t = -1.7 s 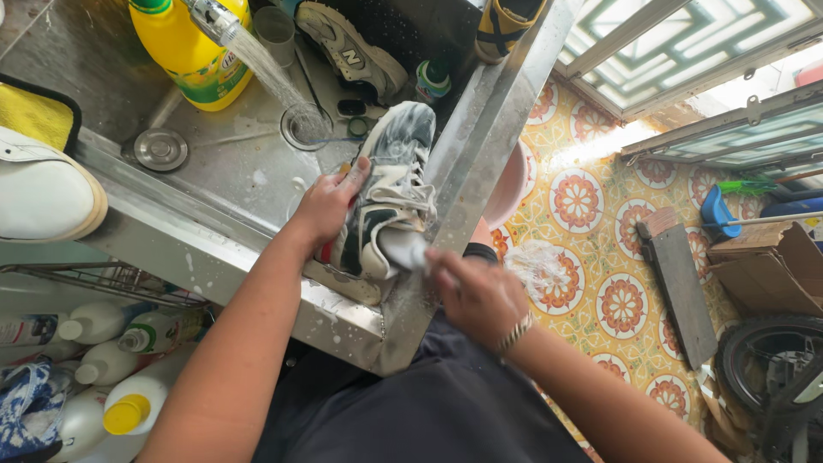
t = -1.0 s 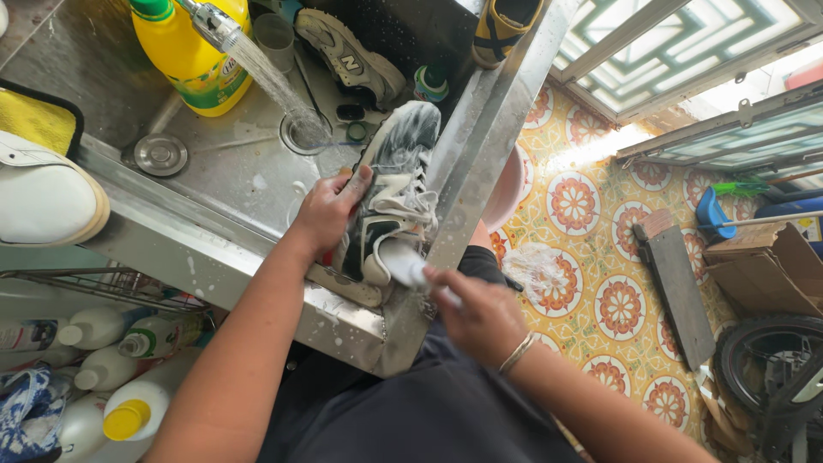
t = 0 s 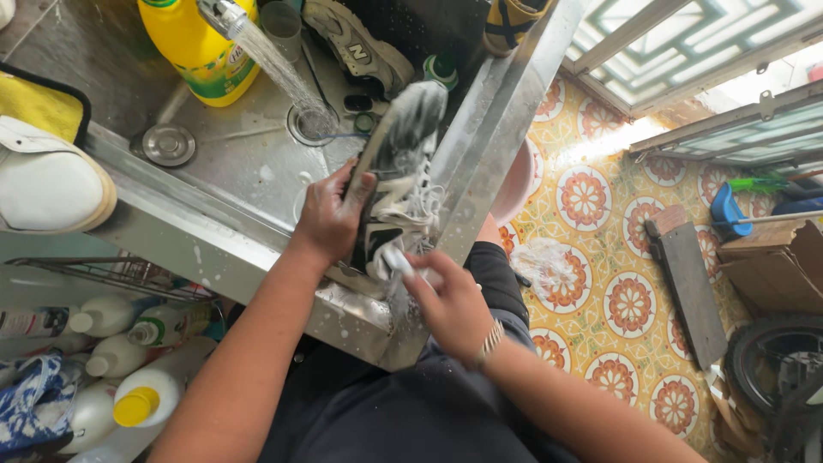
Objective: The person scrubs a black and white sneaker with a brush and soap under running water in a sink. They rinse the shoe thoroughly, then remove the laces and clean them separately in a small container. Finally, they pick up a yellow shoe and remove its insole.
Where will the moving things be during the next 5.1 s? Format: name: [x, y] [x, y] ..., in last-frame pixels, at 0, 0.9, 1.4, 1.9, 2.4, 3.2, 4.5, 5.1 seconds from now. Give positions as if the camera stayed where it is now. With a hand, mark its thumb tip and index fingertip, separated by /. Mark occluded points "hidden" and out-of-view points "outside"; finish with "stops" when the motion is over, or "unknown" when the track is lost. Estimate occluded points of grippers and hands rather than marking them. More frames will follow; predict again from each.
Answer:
black and white sneaker: [396, 183] [410, 200] [407, 190] [397, 187] [411, 187] [398, 161] [283, 118] [313, 120]
white long-handled brush with rounded head: [406, 268] [426, 309] [425, 281] [416, 256] [414, 282] [432, 249] hidden [308, 197]
left hand: [376, 171]/[378, 166] [387, 175]/[383, 181] [383, 170]/[382, 184] [376, 162]/[381, 184] [379, 177]/[386, 169] [367, 153]/[378, 169] [243, 120]/[282, 109] [239, 67]/[247, 81]
right hand: [412, 280]/[410, 269] [436, 330]/[432, 317] [424, 292]/[424, 272] [430, 250]/[425, 229] [421, 284]/[415, 283] [433, 266]/[433, 244] [327, 96]/[314, 109] [298, 65]/[290, 81]

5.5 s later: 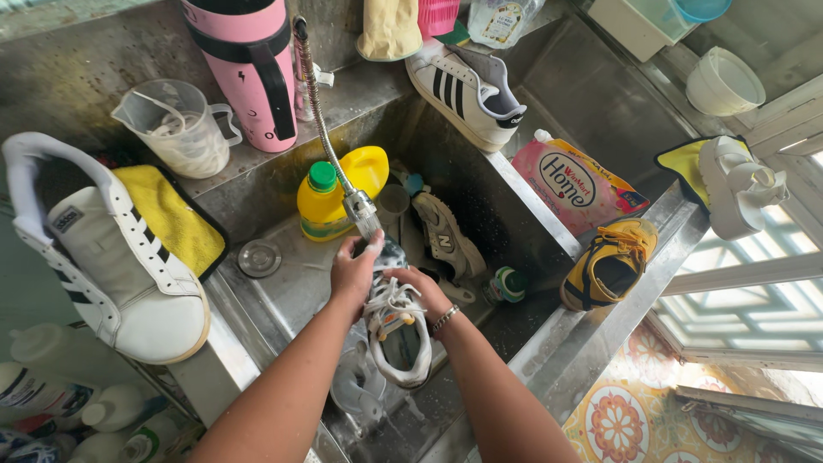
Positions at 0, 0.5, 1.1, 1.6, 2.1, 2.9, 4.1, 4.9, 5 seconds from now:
black and white sneaker: [396, 315] [402, 310] [401, 297] [401, 270] [337, 302] outside outside outside outside
cream scrub brush with rectangular head: hidden hidden hidden hidden hidden [446, 388] outside outside outside
left hand: [379, 232]/[371, 240] [366, 225]/[371, 238] [359, 227]/[377, 239] [378, 231]/[381, 226] [350, 292]/[343, 249] outside outside outside outside
right hand: [394, 272]/[386, 273] [383, 274]/[398, 262] [385, 301]/[392, 250] [394, 298]/[419, 244] [386, 361]/[393, 325] [473, 394]/[462, 378] outside outside outside

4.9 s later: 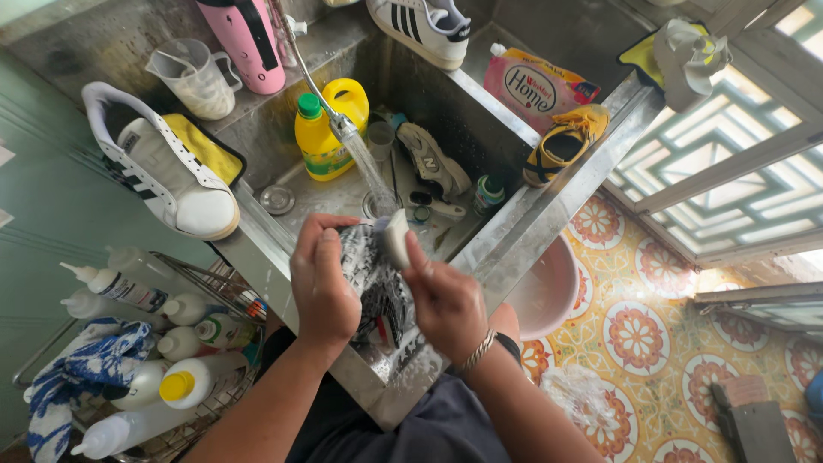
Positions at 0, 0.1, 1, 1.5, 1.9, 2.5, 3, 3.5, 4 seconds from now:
black and white sneaker: [375, 286] [361, 274] [321, 339] [316, 380] [324, 380] [328, 383] stops
cream scrub brush with rectangular head: [400, 244] [370, 281] [364, 331] [394, 309] [365, 329] [369, 330] [412, 307] [412, 301] [374, 320]
left hand: [327, 233]/[355, 229] [325, 233]/[350, 230] [311, 337]/[259, 330] [297, 415]/[268, 366] [303, 414]/[285, 371] [310, 423]/[292, 370] [313, 424]/[295, 372] stops
right hand: [403, 283]/[398, 243] [397, 301]/[388, 263] [389, 374]/[381, 329] [404, 349]/[393, 310] [399, 358]/[383, 330] [406, 357]/[391, 328] [419, 341]/[414, 311] [420, 338]/[412, 323] [398, 352]/[392, 329]

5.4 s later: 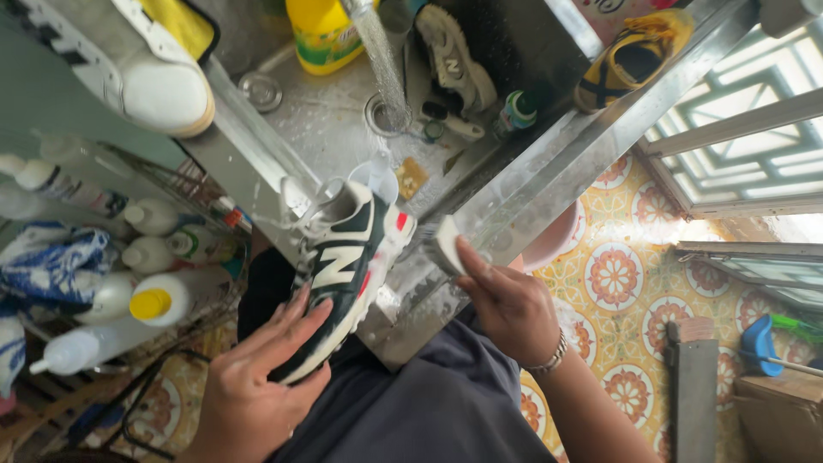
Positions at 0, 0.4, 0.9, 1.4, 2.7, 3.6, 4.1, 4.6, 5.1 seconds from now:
black and white sneaker: [341, 277] [348, 274] [341, 270] [377, 248] [341, 264] [315, 242] [413, 245] [443, 252] [383, 265]
cream scrub brush with rectangular head: [450, 250] [438, 230] [404, 269] [403, 348] [430, 207] [486, 267] [519, 308] [553, 284] [453, 304]
left hand: [325, 360]/[324, 301] [329, 360]/[330, 301] [323, 358]/[324, 304] [375, 331]/[369, 267] [314, 343]/[311, 282] [402, 276]/[419, 217] [432, 316]/[502, 244] [447, 311]/[418, 243] [381, 331]/[351, 262]
right hand: [463, 281]/[460, 243] [450, 268]/[435, 227] [442, 288]/[420, 249] [450, 360]/[420, 324] [447, 237]/[434, 203] [488, 294]/[500, 257] [518, 336]/[535, 288] [546, 304]/[563, 274] [452, 325]/[458, 294]

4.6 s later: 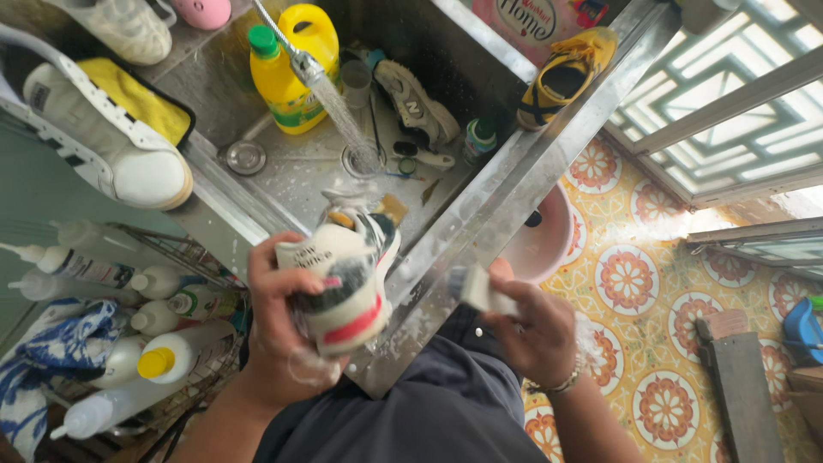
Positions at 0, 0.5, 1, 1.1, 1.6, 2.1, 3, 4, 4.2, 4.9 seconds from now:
black and white sneaker: [345, 277] [306, 296] [310, 296] [314, 293] [314, 302] [298, 317] [283, 319] [289, 136] [291, 132] [306, 143]
white long-handled brush with rounded head: [343, 208] [343, 208] [343, 208] [343, 208] [343, 208] [343, 208] [343, 208] [340, 207] [341, 192] [358, 88]
cream scrub brush with rectangular head: [482, 291] [390, 323] [345, 384] [353, 366] [317, 414] [374, 296] [369, 260] hidden hidden [371, 151]
left hand: [362, 329]/[310, 272] [317, 356]/[268, 296] [325, 374]/[272, 301] [300, 380]/[275, 304] [324, 382]/[271, 314] [287, 388]/[254, 334] [277, 366]/[241, 334] [311, 173]/[264, 133] [313, 165]/[265, 127] [328, 165]/[286, 137]
right hand: [481, 311]/[488, 280] [393, 343]/[393, 312] [371, 394]/[358, 348] [375, 377]/[365, 337] [359, 415]/[343, 367] [385, 326]/[381, 294] [384, 293]/[377, 256] [342, 203]/[348, 193] [356, 170]/[364, 169] [410, 78]/[409, 90]

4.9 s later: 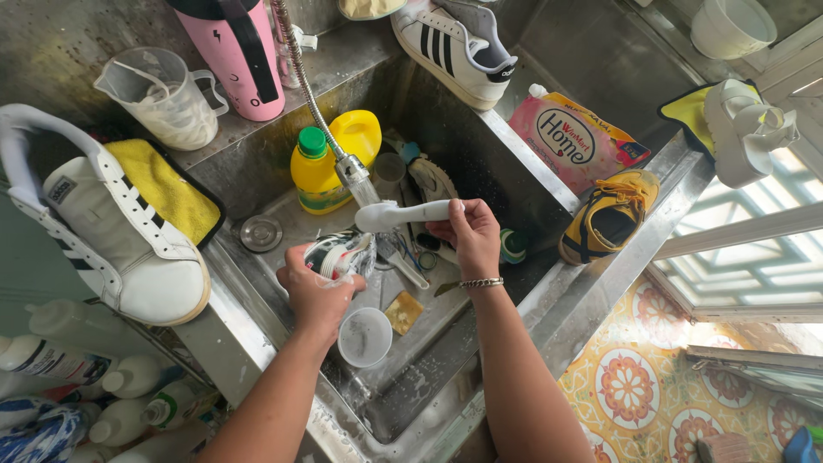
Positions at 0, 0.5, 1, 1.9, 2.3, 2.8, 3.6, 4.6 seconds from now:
black and white sneaker: [338, 257] [364, 251] [391, 231] [417, 190] [423, 178] [410, 199] [414, 209] [389, 233]
white long-handled brush with rounded head: [405, 213] [435, 282] [402, 343] stops
left hand: [359, 283]/[317, 249] [371, 264]/[332, 247] [369, 246]/[347, 234] [368, 214]/[374, 216] [357, 191]/[388, 187] [359, 205]/[390, 211] [355, 253]/[373, 238] [346, 239]/[367, 235]
right hand: [456, 202]/[452, 210] [436, 248]/[430, 241] [428, 246]/[433, 231] [469, 161]/[438, 186] [448, 159]/[458, 170] [438, 173]/[440, 189] [457, 192]/[434, 188] [431, 244]/[431, 191]

